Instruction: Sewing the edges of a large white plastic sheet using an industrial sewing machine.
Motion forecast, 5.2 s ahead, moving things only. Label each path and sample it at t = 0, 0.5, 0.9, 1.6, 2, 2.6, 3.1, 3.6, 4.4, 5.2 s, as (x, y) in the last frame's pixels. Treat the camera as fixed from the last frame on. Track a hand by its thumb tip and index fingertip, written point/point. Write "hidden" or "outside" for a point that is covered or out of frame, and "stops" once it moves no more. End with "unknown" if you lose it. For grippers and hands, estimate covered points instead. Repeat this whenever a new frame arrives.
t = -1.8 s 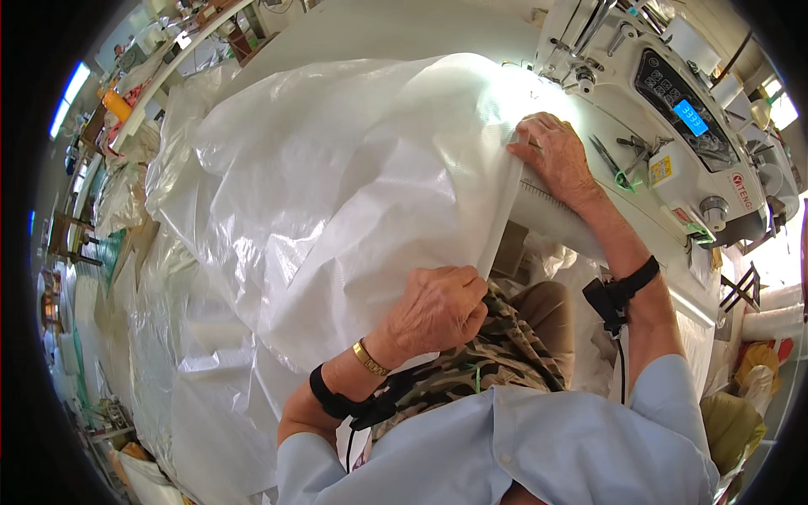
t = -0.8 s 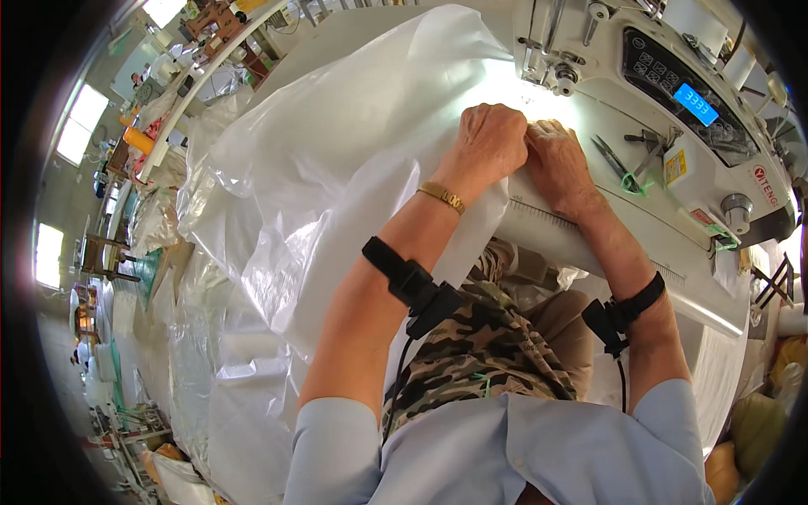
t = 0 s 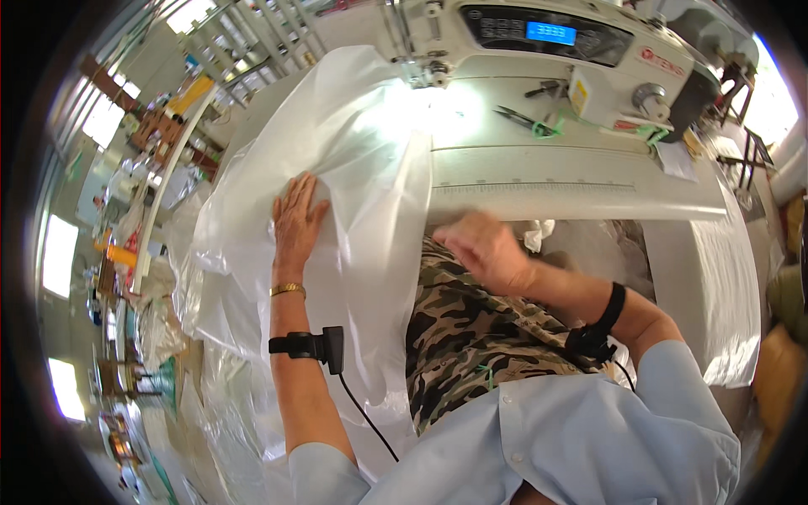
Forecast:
large white plastic sheet: (341, 208) (347, 214) (345, 216) (373, 228) (347, 244) (341, 263) (338, 259) (353, 250) (323, 277) (331, 302)
right hand: (451, 246)/(440, 233) (407, 295)/(413, 303) (407, 278)/(416, 287) (541, 270)/(550, 266) (440, 316)/(426, 287) (407, 280)/(397, 259) (415, 256)/(355, 260) (348, 410)/(352, 400) (387, 202)/(386, 206) (379, 309)/(385, 313)

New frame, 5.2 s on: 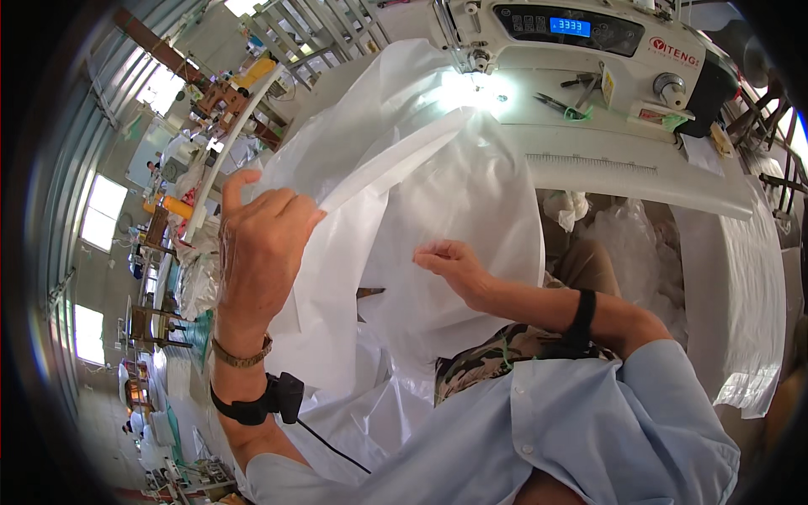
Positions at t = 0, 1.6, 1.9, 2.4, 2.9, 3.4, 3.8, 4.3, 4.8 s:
large white plastic sheet: (372, 215) (396, 217) (393, 209) (382, 213) (378, 221) (370, 190) (370, 181) (367, 210) (366, 206)
left hand: (316, 211)/(297, 221) (448, 265)/(437, 273) (450, 264)/(445, 288) (473, 274)/(465, 284) (461, 276)/(460, 279) (390, 249)/(387, 254) (431, 289)/(426, 291) (441, 292)/(444, 276) (442, 269)/(431, 252)
right hand: (414, 255)/(419, 261) (476, 327)/(468, 312) (537, 259)/(552, 251) (491, 290)/(501, 284) (474, 306)/(478, 297) (444, 240)/(450, 228) (412, 279)/(402, 273) (469, 168)/(467, 162) (476, 169)/(470, 161)

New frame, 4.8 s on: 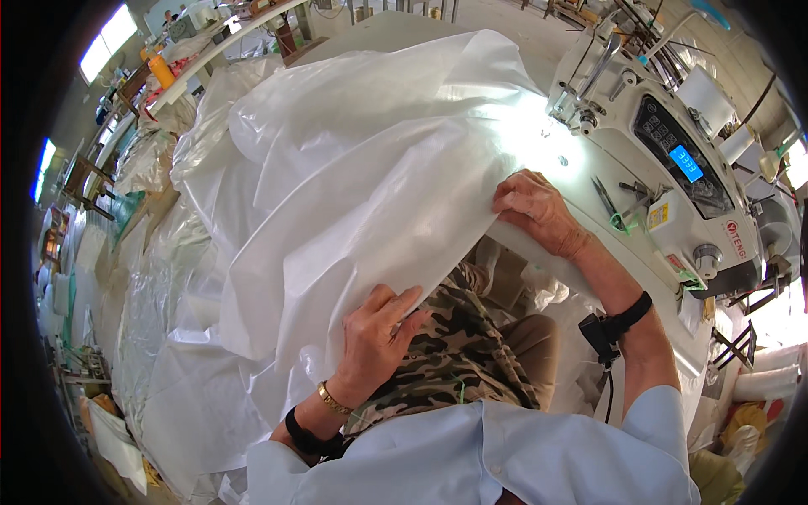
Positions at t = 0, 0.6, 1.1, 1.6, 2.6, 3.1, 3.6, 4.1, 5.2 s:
large white plastic sheet: (366, 196) (373, 188) (385, 181) (424, 145) (413, 145) (386, 200) (395, 202) (398, 193) (409, 191)
left hand: (421, 314)/(419, 291) (405, 302)/(412, 289) (442, 328)/(459, 317) (458, 291)/(455, 292) (553, 212)/(567, 188) outside/(559, 491) (560, 391)/(588, 355) (411, 159)/(422, 143) (414, 159)/(424, 144)
right hand: (502, 220)/(503, 209) (504, 199)/(516, 187) (512, 170)/(526, 152) (511, 178)/(525, 159) (527, 181)/(523, 157) (534, 173)/(540, 155) (544, 187)/(548, 168) (414, 271)/(428, 272) (411, 284)/(412, 293)

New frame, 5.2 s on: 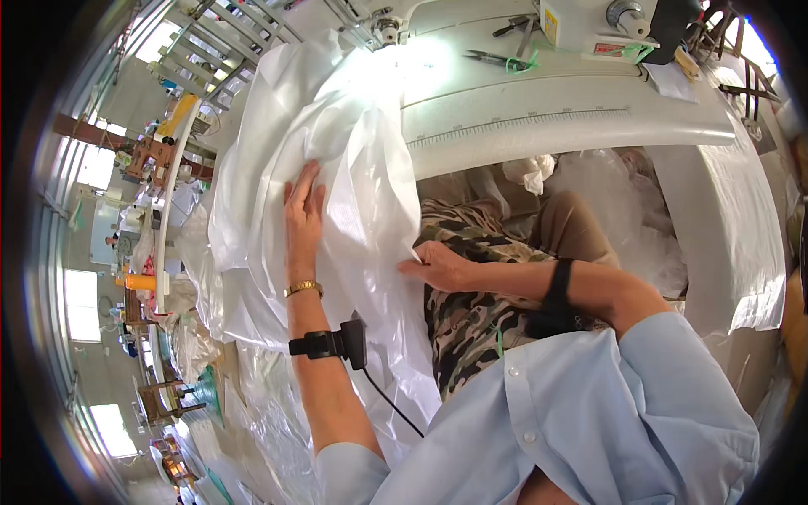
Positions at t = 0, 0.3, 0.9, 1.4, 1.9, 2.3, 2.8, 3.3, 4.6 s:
large white plastic sheet: (328, 208) (371, 207) (352, 194) (327, 215) (317, 234) (335, 238) (345, 234) (336, 238) (352, 252)
left hand: (320, 180)/(319, 162) (311, 187)/(314, 166) (423, 280)/(373, 214) (406, 320)/(395, 305) (402, 380)/(402, 365) (473, 393)/(482, 379) (420, 311)/(431, 323) (269, 365)/(272, 370) (247, 435)/(241, 441)
right hand: (399, 268)/(412, 273) (532, 238)/(535, 240) (412, 115)/(411, 108) (406, 207)/(413, 213) (398, 163)/(387, 127) (452, 218)/(443, 201) (478, 352)/(477, 336) (477, 335)/(475, 330) (480, 320)/(492, 313)

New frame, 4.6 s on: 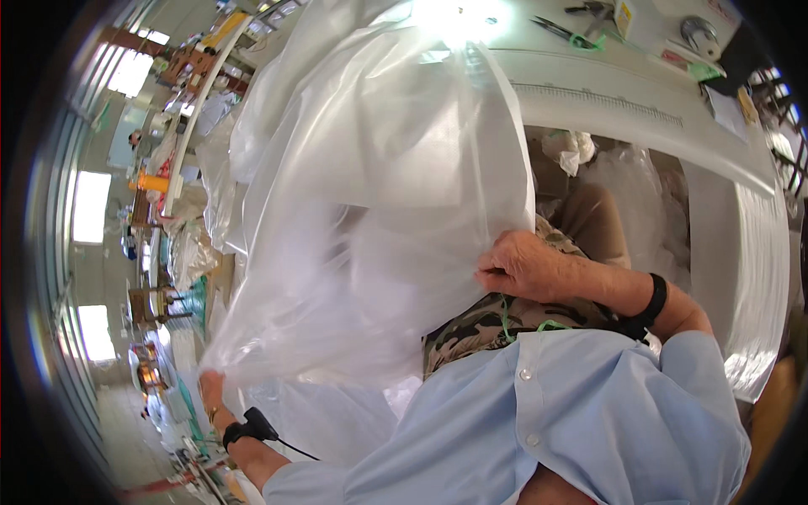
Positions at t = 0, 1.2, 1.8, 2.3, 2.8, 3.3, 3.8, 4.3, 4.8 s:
large white plastic sheet: (372, 183) (367, 162) (371, 159) (374, 148) (367, 159) (333, 145) (352, 119) (342, 84) (327, 137)
left hand: (223, 348)/(216, 353) (437, 200)/(441, 190) (437, 211)/(447, 208) (446, 204)/(452, 214) (397, 186)/(385, 199) (433, 201)/(435, 207) (385, 188)/(381, 194) (402, 180)/(395, 180) (431, 225)/(432, 232)
right hand: (482, 278)/(496, 275) (463, 320)/(485, 306) (459, 314)/(464, 308) (457, 316)/(460, 306) (523, 270)/(530, 263) (438, 299)/(447, 286) (419, 254)/(411, 222) (322, 186)/(312, 167) (464, 170)/(458, 159)

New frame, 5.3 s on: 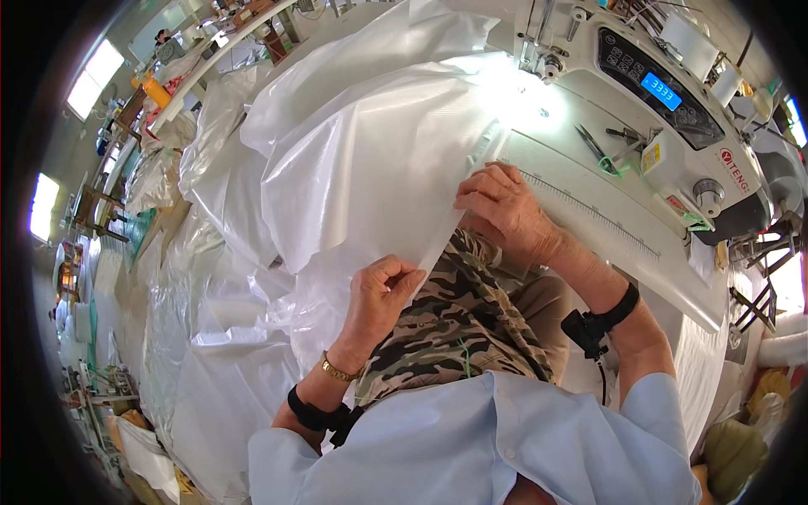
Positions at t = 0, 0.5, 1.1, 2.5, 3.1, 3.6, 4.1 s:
large white plastic sheet: (360, 177) (359, 169) (347, 167) (358, 163) (369, 158) (366, 152) (370, 142)
left hand: (422, 274)/(415, 281) (416, 270)/(408, 273) (412, 268)/(403, 273) (421, 279)/(424, 290) (417, 269)/(422, 230) (435, 251)/(440, 236) (417, 251)/(423, 238)
right hand: (471, 223)/(462, 208) (473, 193)/(476, 192) (450, 225)/(456, 214) (449, 269)/(448, 257) (439, 248)/(455, 231) (458, 209)/(479, 189) (481, 163)/(502, 146)

